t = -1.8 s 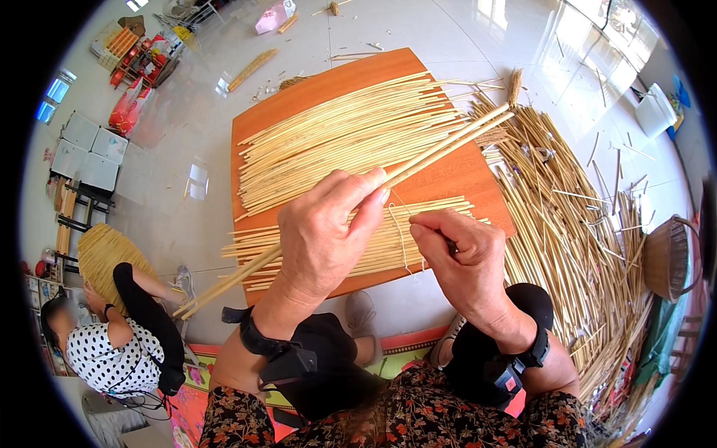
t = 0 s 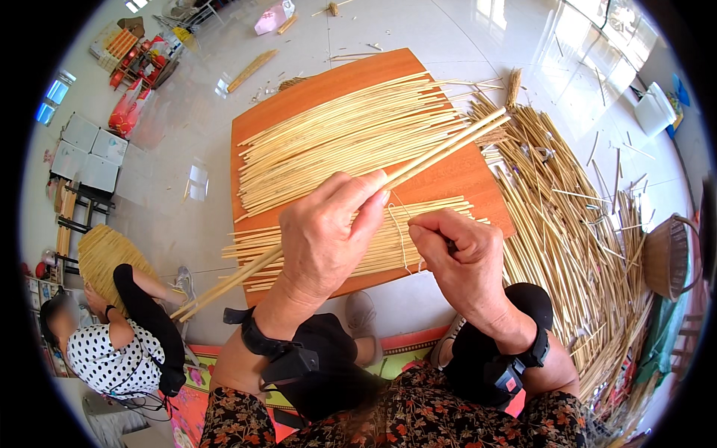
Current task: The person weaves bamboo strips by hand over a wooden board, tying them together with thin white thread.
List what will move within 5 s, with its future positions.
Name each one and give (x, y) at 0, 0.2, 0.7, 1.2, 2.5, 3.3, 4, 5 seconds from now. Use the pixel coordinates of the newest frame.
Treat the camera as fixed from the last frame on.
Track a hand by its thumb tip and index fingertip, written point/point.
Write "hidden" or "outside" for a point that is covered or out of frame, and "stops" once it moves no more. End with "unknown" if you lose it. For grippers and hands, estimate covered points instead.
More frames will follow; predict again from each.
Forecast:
pair of long bamboo strips: (364, 197) (364, 197) (367, 207) (357, 201) (362, 208) (360, 205) (367, 215) (345, 215)
thin white thread: hidden (400, 235) (402, 238) (399, 238) (401, 240) (399, 240) (400, 244) (409, 248)
left hand: (375, 197)/(381, 175) (376, 196)/(381, 176) (385, 204)/(386, 188) (377, 198)/(370, 189) (384, 203)/(381, 197) (381, 200)/(377, 195) (395, 209)/(395, 203) (387, 209)/(380, 210)

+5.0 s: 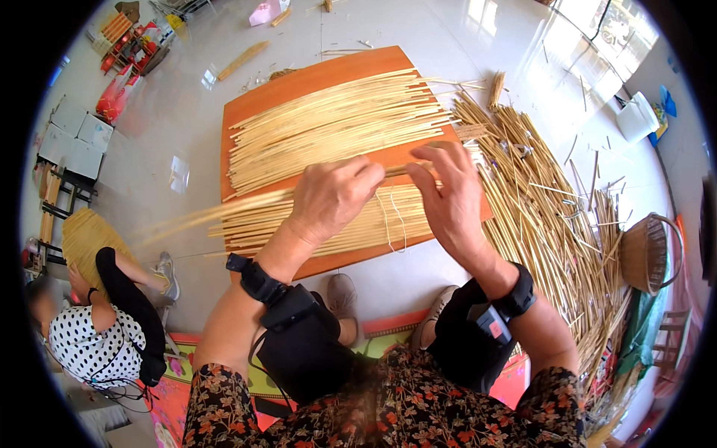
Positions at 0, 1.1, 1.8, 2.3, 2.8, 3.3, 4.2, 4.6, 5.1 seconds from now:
pair of long bamboo strips: (336, 184) (333, 170) (349, 164) (346, 171) (347, 167) (343, 181) (343, 191) (339, 171) (328, 168)
thin white thread: (394, 215) (403, 169) (385, 194) (415, 154) (398, 135) (392, 143) (396, 145) (405, 228) (411, 221)
left hand: (375, 179)/(369, 180) (365, 180)/(362, 177) (372, 171)/(371, 164) (372, 175)/(373, 169) (376, 171)/(375, 166) (372, 180)/(368, 179) (366, 199)/(374, 184) (367, 198)/(374, 184) (363, 191)/(367, 183)
right hand: (416, 167)/(421, 161) (493, 15)/(500, 22) (383, 158)/(382, 164) (461, 76)/(464, 77) (389, 160)/(391, 168) (391, 135)/(389, 141) (392, 145)/(389, 149) (391, 334)/(389, 326) (443, 344)/(437, 351)

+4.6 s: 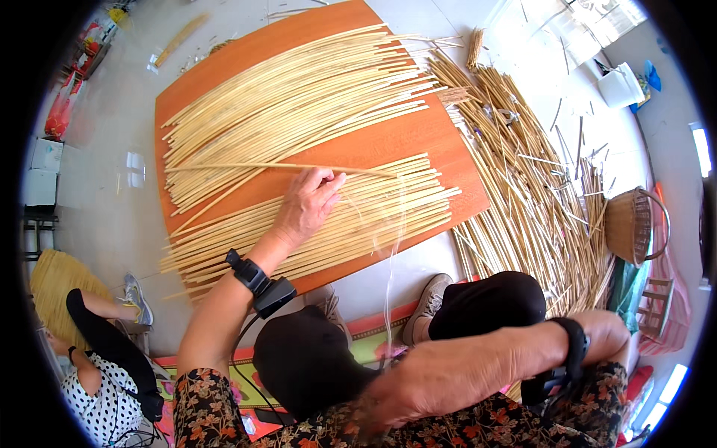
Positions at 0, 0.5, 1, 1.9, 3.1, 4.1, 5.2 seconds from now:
pair of long bamboo strips: (297, 167) (282, 165) (265, 156) hidden hidden hidden hidden
thin white thread: (394, 246) (405, 243) (406, 235) (385, 211) (396, 227) (369, 197) (369, 197)
pair of long bamboo strips: hidden hidden hidden hidden (288, 228) (329, 238) (327, 259)
left hand: (336, 197)/(344, 179) (331, 189)/(335, 179) (293, 155)/(296, 153) (301, 144)/(301, 140) (288, 229)/(294, 239) (320, 251)/(324, 256) (281, 158)/(287, 149)
right hand: (403, 402)/(399, 391) (466, 412)/(457, 414) (556, 429)/(551, 429) (379, 281)/(382, 280) (397, 164)/(377, 170) (385, 193)/(372, 200) (373, 220)/(361, 226)

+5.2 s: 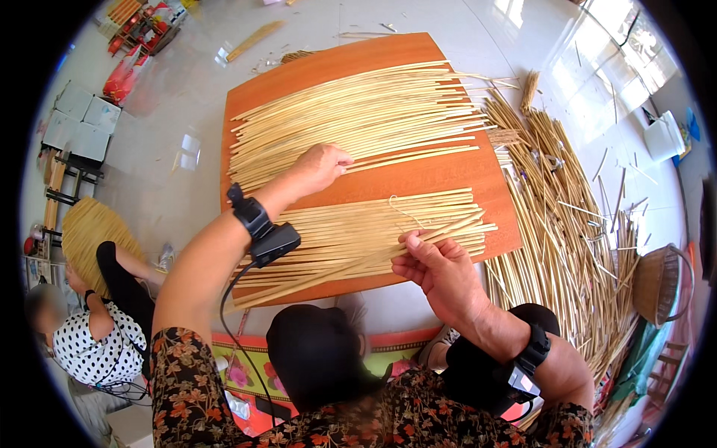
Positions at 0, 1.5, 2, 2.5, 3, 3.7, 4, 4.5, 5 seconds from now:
pair of long bamboo strips: (370, 262) (375, 258) (374, 283) (367, 275) (366, 267) (362, 258) (363, 257) (366, 254) (372, 239)
left hand: (344, 170)/(350, 163) (353, 171)/(350, 166) (347, 180)/(344, 173) (344, 165)/(345, 161) (343, 164)/(347, 147) (352, 173)/(344, 141) (351, 166)/(340, 134) (347, 162)/(338, 135) (360, 228)/(365, 235)
right hand: (416, 237)/(404, 240) (405, 240)/(395, 242) (401, 280)/(393, 273) (400, 268)/(393, 262) (400, 259)/(392, 253) (401, 244)/(391, 245) (400, 243)/(390, 245) (401, 242)/(393, 243) (421, 218)/(410, 217)

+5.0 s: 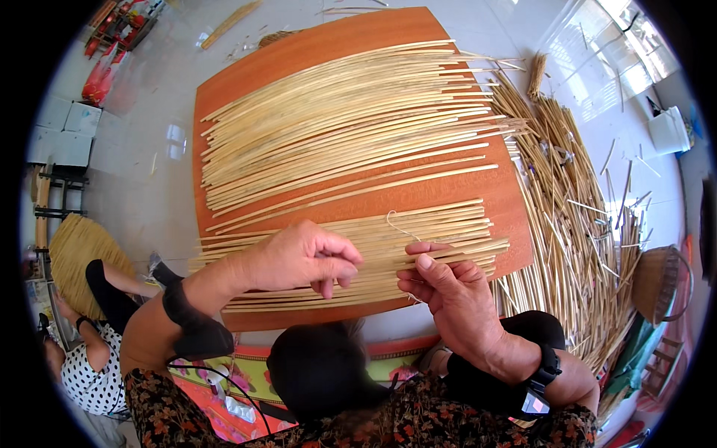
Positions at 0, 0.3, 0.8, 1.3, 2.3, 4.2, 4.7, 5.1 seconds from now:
pair of long bamboo strips: (367, 282) (365, 291) (361, 298) (360, 309) (373, 295) (306, 226) (281, 214) (289, 200)
left hand: (353, 269)/(359, 271) (325, 183)/(327, 189) (346, 134)/(344, 132) (297, 154)/(297, 148) (339, 180)/(344, 180) (288, 250)/(310, 231) (317, 240)/(336, 225) (324, 236)/(341, 222)
right hand: (427, 257)/(413, 253) (427, 268)/(414, 263) (422, 281)/(408, 275) (414, 287)/(400, 284) (426, 273)/(412, 268) (518, 213)/(506, 206) (521, 191)/(514, 196) (518, 185)/(512, 191)

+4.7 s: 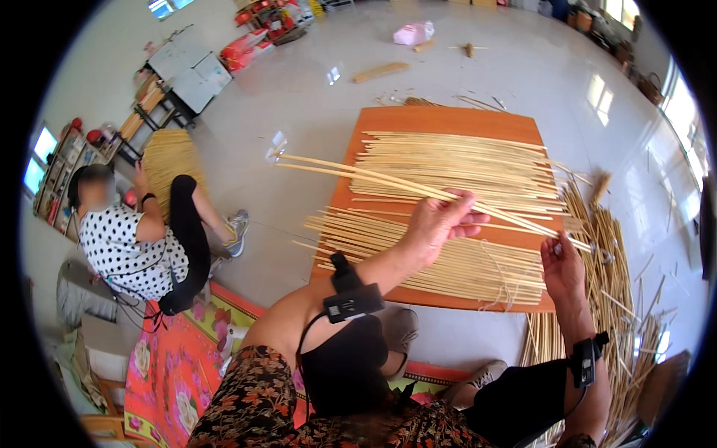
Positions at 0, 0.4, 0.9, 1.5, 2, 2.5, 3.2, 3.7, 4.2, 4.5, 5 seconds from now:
pair of long bamboo strips: (437, 196) (441, 193) (496, 211) (507, 208) (522, 173) (518, 230) (505, 246) (492, 211) (466, 204) (455, 204) (451, 200)
left hand: (473, 198)/(478, 200) (477, 196)/(480, 200) (449, 184)/(452, 187) (434, 174)/(437, 178) (236, 64)/(247, 60) (474, 235)/(466, 238) (434, 258)/(436, 264) (496, 254)/(501, 253) (468, 201)/(479, 199) (466, 201)/(474, 203) (449, 192)/(456, 196)
right hand: (566, 235)/(561, 238) (565, 234)/(561, 237) (561, 223)/(557, 227) (564, 224)/(558, 223) (587, 223)/(584, 223) (557, 229)/(549, 222) (573, 231)/(564, 227) (578, 226)/(574, 229) (566, 230)/(565, 234) (562, 229)/(561, 234) (572, 237)/(568, 239)

